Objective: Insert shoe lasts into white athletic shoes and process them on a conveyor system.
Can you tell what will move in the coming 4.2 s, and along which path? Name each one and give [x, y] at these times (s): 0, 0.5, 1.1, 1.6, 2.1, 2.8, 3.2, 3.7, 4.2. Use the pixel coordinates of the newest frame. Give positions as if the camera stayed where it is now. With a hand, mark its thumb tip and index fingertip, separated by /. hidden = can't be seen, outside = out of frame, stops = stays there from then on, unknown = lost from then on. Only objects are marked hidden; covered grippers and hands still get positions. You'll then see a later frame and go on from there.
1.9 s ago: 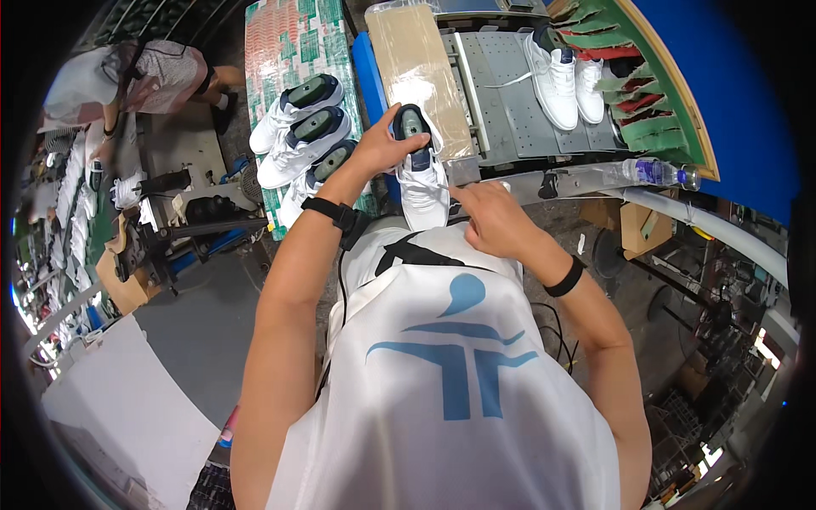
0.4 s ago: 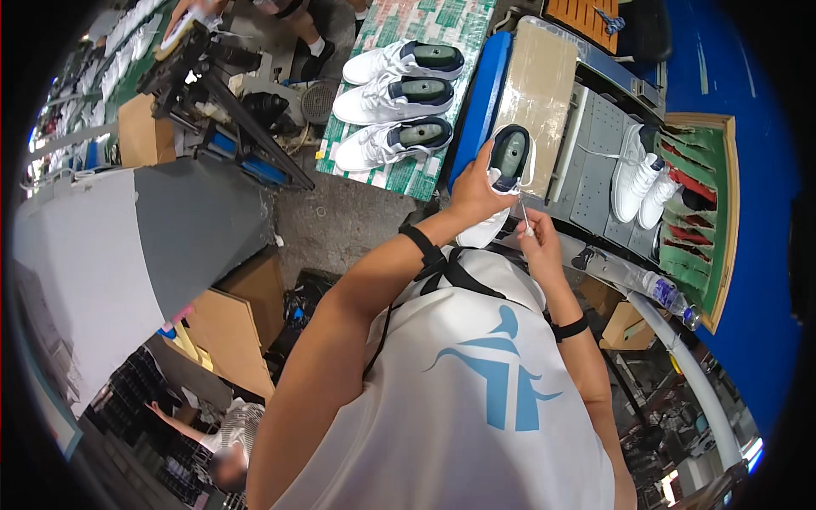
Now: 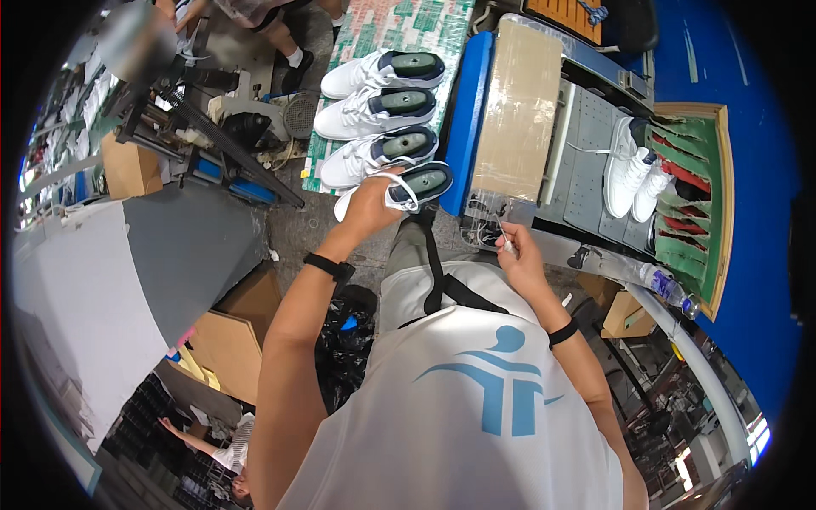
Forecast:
white-handled lace hook: [506, 241] [538, 246] [567, 284] [545, 251] [524, 225] [527, 234] [528, 239] [530, 224] [532, 247]
white sneaker with green last: [626, 167] [626, 167] [621, 157] [492, 174] [488, 180] [497, 175] [499, 183] [506, 190] [506, 196]
left hand: [406, 209]/[410, 170] [543, 204]/[551, 175] [629, 167]/[616, 143] [513, 191]/[479, 146] [486, 194]/[473, 153] [508, 156]/[500, 126] [518, 161]/[514, 122] [536, 176]/[523, 132] [528, 172]/[529, 131]
right hand: [503, 249]/[504, 228] [532, 257]/[540, 237] [561, 296]/[568, 280] [542, 267]/[543, 249] [518, 238]/[521, 221] [492, 221]/[499, 194] [514, 252]/[513, 222] [529, 258]/[535, 226] [539, 282]/[541, 247]

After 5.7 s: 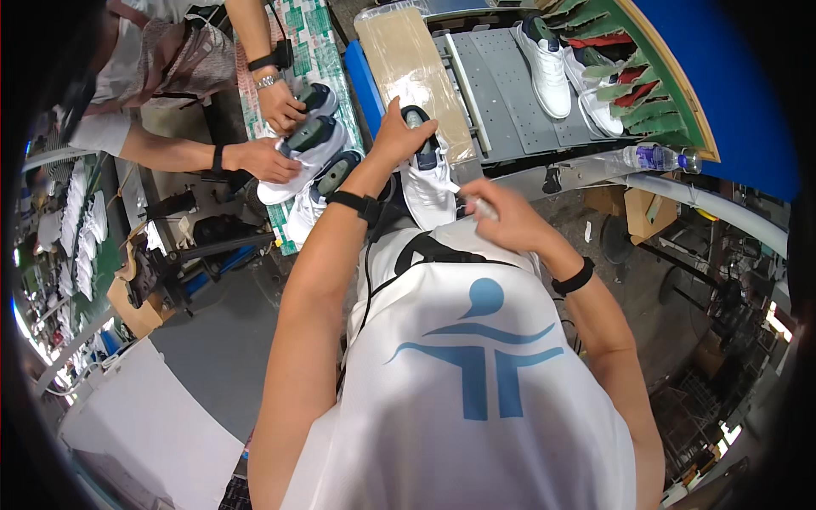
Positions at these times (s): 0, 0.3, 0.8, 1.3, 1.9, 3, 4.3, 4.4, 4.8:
white-handled lace hook: [482, 205] [475, 193] [505, 212] [515, 213] [515, 219] [508, 187] [448, 170] hidden hidden
white sneaker with green last: [426, 170] [423, 165] [442, 154] [355, 77] [270, 111] stops
white sneaker with green last: [544, 68] [544, 68] [544, 68] [544, 68] [544, 68] [422, 154] [413, 165] stops
left hand: [432, 124]/[401, 107] [446, 156]/[391, 123] [468, 168]/[433, 123] [364, 91]/[357, 74] [408, 100]/[375, 67] [431, 178]/[398, 157] [427, 125]/[401, 104] stops
right hand: [472, 219]/[458, 196] [474, 202]/[466, 176] [500, 221]/[500, 210] [509, 222]/[510, 204] [512, 231]/[517, 217] [507, 200]/[501, 173] [459, 192]/[446, 160] [455, 189]/[438, 159] [470, 201]/[450, 169]

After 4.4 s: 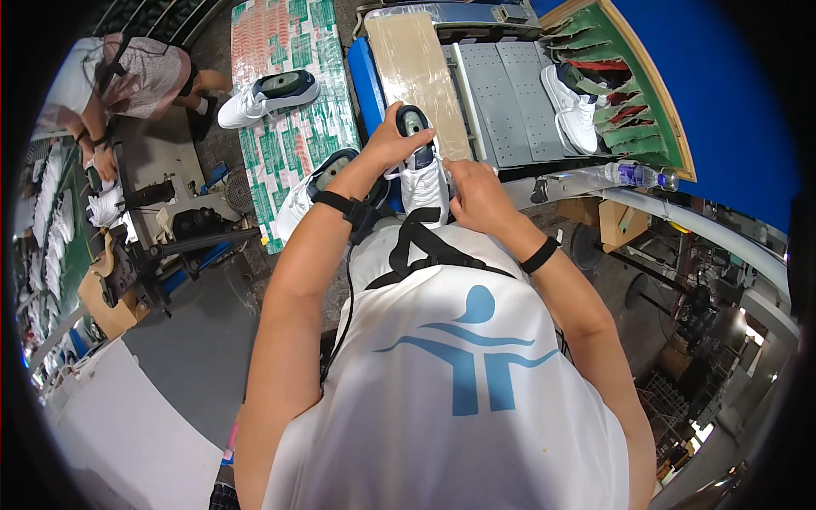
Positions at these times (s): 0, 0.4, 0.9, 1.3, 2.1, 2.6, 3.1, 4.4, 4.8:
white-handled lace hook: hidden hidden hidden hidden [466, 208] [475, 196] [491, 207] [524, 202] [514, 195]
white sneaker with green last: [421, 167] [422, 167] [421, 167] [420, 168] [419, 164] [412, 153] [287, 129] stops
white sneaker with green last: [570, 110] [570, 110] [570, 110] [570, 110] [570, 110] [570, 110] [570, 110] [485, 105] [455, 151]
left hand: [432, 135]/[396, 103] [434, 133]/[402, 106] [433, 132]/[403, 107] [431, 135]/[399, 105] [431, 133]/[397, 106] [430, 148]/[391, 110] [292, 135]/[288, 96] [436, 87]/[437, 82] [443, 185]/[416, 154]
right hand: [460, 194]/[447, 163] [474, 207]/[459, 175] [465, 201]/[454, 170] [464, 200]/[451, 170] [463, 222]/[450, 199] [472, 210]/[468, 188] [490, 220]/[487, 203] [518, 208]/[521, 194] [471, 202]/[472, 172]

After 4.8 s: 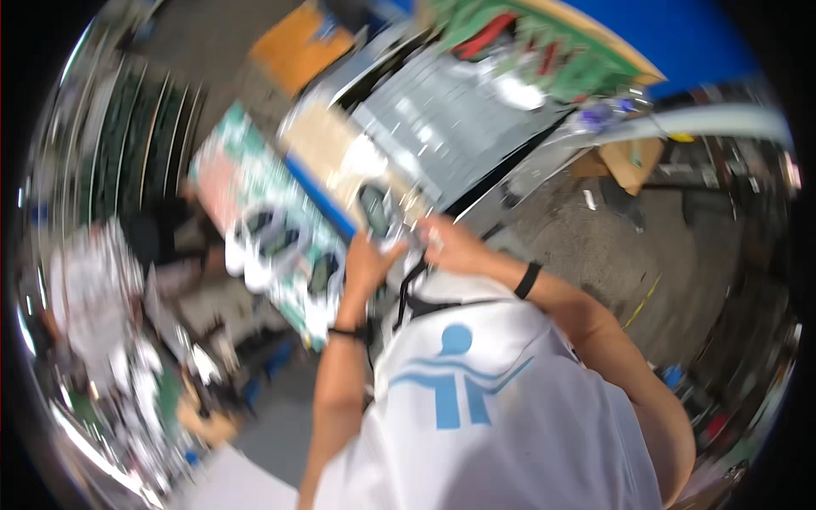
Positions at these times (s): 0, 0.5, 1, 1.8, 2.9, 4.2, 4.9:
white-handled lace hook: [474, 215] [446, 221] [410, 228] hidden hidden [514, 246] hidden
white sneaker with green last: [385, 223] [363, 247] [375, 239] [383, 245] [385, 246] [305, 220] [245, 242]
left hand: [405, 247]/[372, 232] [356, 235]/[354, 242] [384, 199]/[372, 185] [376, 196]/[352, 185] [366, 198]/[350, 188] [281, 227]/[286, 219] [350, 159]/[320, 149]
right hand: [430, 252]/[418, 225] [411, 263]/[384, 243] [400, 263]/[386, 247] [423, 268]/[399, 244] [432, 267]/[408, 244] [504, 252]/[504, 239] [563, 270]/[568, 265]

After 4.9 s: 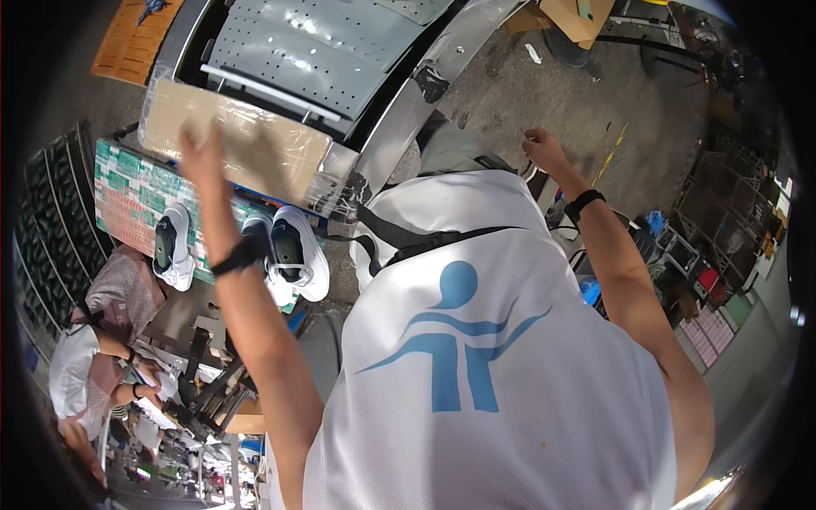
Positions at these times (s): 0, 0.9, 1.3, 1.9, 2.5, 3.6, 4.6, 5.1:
white-handled lace hook: hidden hidden [508, 129] [477, 95] [340, 175] hidden hidden hidden
white sneaker with green last: [287, 11] [287, 11] [325, 36] [310, 124] [263, 228] [270, 239] [280, 225] [284, 217]
left hand: [220, 122]/[188, 127] [219, 112]/[210, 101] [323, 90]/[288, 34] [310, 195]/[284, 132] [318, 199]/[282, 190] [248, 186]/[222, 183] [256, 174]/[230, 172] [260, 166]/[234, 168]
right hand: [522, 146]/[526, 137] [522, 138]/[524, 125] [502, 134]/[503, 119] [475, 109]/[472, 87] [347, 187]/[324, 169] [322, 235]/[282, 232] [365, 228]/[322, 215] [350, 244]/[309, 232]

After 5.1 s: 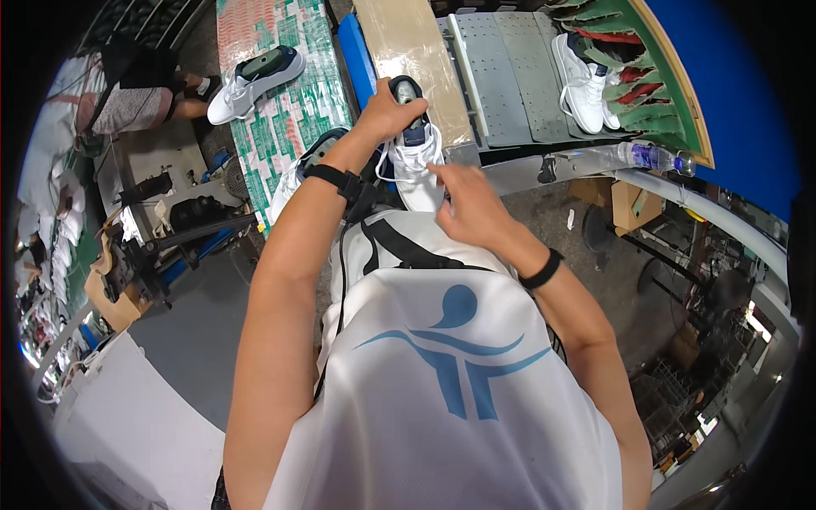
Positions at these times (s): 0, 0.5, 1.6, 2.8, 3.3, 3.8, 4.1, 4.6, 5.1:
white-handled lace hook: hidden hidden [478, 187] [551, 186] [458, 177] [455, 190] [453, 198] [479, 173] [425, 176]
white sneaker with green last: [414, 147] [417, 143] [250, 134] [333, 83] [333, 83] hidden hidden hidden hidden
white sneaker with green last: [580, 84] [580, 84] [580, 84] [450, 89] [415, 148] [421, 139] stops
left hand: [425, 105]/[388, 87] [428, 136]/[378, 104] [248, 138]/[238, 96] [447, 71]/[436, 65] [411, 165]/[389, 151] [420, 126]/[414, 77] [423, 126]/[416, 76] [430, 112]/[405, 74] [431, 112]/[401, 74]
right hand: [447, 210]/[430, 172] [455, 194]/[447, 156] [475, 202]/[476, 173] [545, 198]/[548, 175] [454, 187]/[444, 150] [428, 181]/[421, 151] [454, 214]/[433, 188] [499, 217]/[486, 179] [445, 208]/[430, 177]

